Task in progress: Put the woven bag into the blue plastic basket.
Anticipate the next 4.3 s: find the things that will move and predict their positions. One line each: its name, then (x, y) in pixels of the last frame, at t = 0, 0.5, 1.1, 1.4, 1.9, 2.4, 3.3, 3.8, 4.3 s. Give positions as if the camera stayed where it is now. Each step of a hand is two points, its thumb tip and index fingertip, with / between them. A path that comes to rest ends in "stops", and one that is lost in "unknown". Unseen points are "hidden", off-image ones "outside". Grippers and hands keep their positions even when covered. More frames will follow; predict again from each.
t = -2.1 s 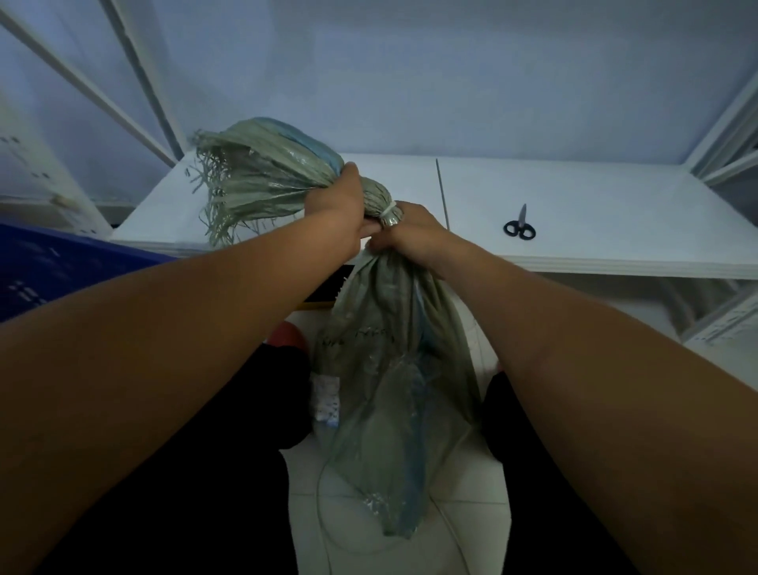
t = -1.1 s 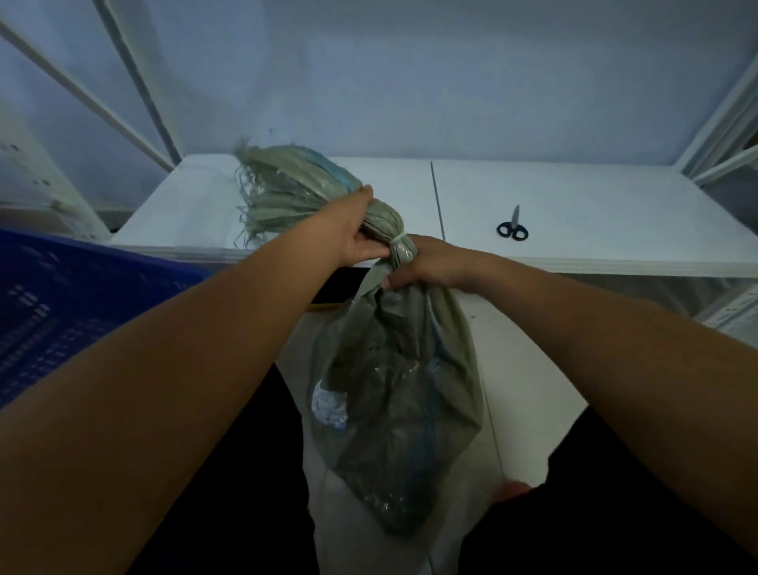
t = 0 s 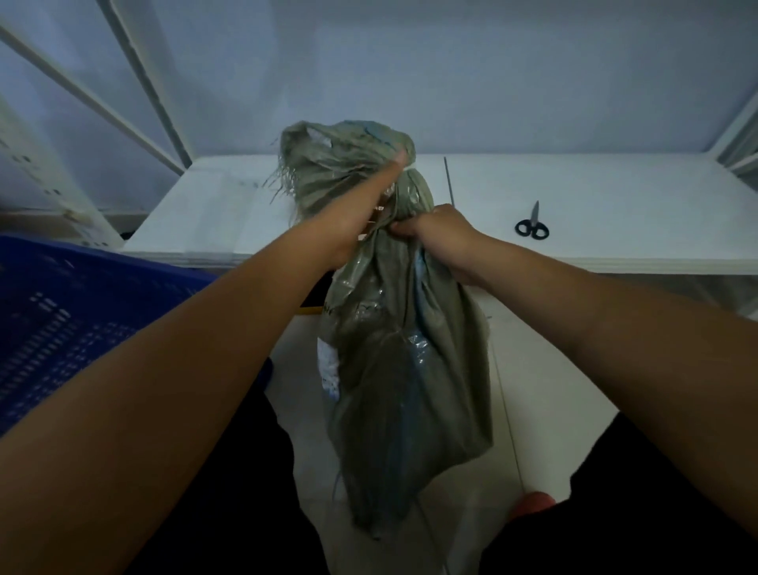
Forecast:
green woven bag: (397, 326) (420, 330) (390, 318) (383, 314) (405, 327) (420, 307) (376, 266) (320, 276) (286, 248)
left hand: (411, 163)/(412, 191) (429, 274)/(433, 258) (397, 253)/(397, 230) (403, 258)/(397, 222) (417, 302)/(411, 272) (377, 304)/(381, 287) (323, 222)/(326, 220) (250, 180)/(269, 184) (220, 144)/(234, 149)
right hand: (389, 230)/(396, 232) (403, 212)/(409, 211) (375, 214)/(371, 230) (383, 227)/(381, 222) (399, 169)/(398, 171) (415, 153)/(411, 157) (421, 74)/(422, 93) (346, 138)/(339, 163) (306, 106)/(285, 132)

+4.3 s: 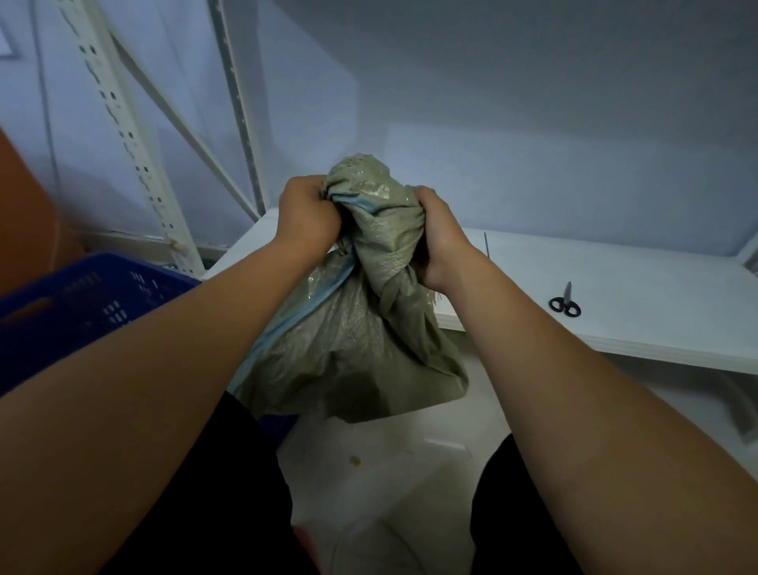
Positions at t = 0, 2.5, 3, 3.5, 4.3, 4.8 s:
green woven bag: (361, 296) (6, 294) (123, 316) (153, 359) (157, 363) (166, 370)
left hand: (329, 212)/(335, 216) outside (65, 250)/(70, 223) (70, 429)/(57, 428) (128, 449)/(107, 461) unknown
right hand: (401, 194)/(376, 208) (27, 171)/(63, 173) (173, 233)/(172, 241) (189, 290)/(196, 295) (174, 312)/(184, 310) (177, 321)/(185, 320)

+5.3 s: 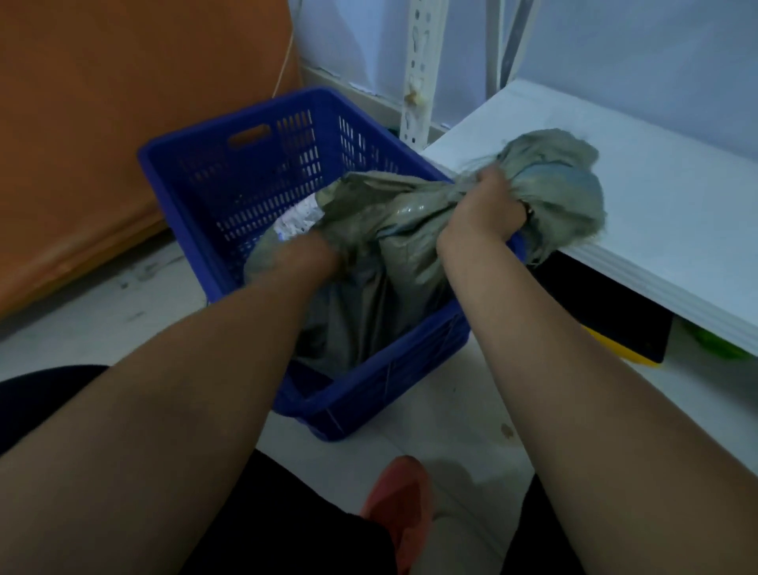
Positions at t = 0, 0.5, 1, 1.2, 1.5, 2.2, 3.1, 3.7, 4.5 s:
green woven bag: (385, 249) (391, 271) (386, 277) (381, 270) (386, 281) (390, 283) (337, 287) (336, 297) (338, 291)
left hand: (339, 259)/(326, 258) (349, 318)/(337, 317) (347, 313)/(344, 323) (299, 256)/(288, 266) (369, 321)/(347, 283) (396, 157)/(397, 178) (301, 224)/(282, 239) (343, 255)/(330, 243) (351, 274)/(336, 246)
right hand: (472, 179)/(473, 178) (453, 190)/(456, 187) (456, 211)/(463, 208) (449, 209)/(456, 207) (423, 214)/(433, 205) (436, 201)/(438, 193) (365, 311)/(367, 312) (356, 315)/(353, 310) (357, 315)/(367, 289)

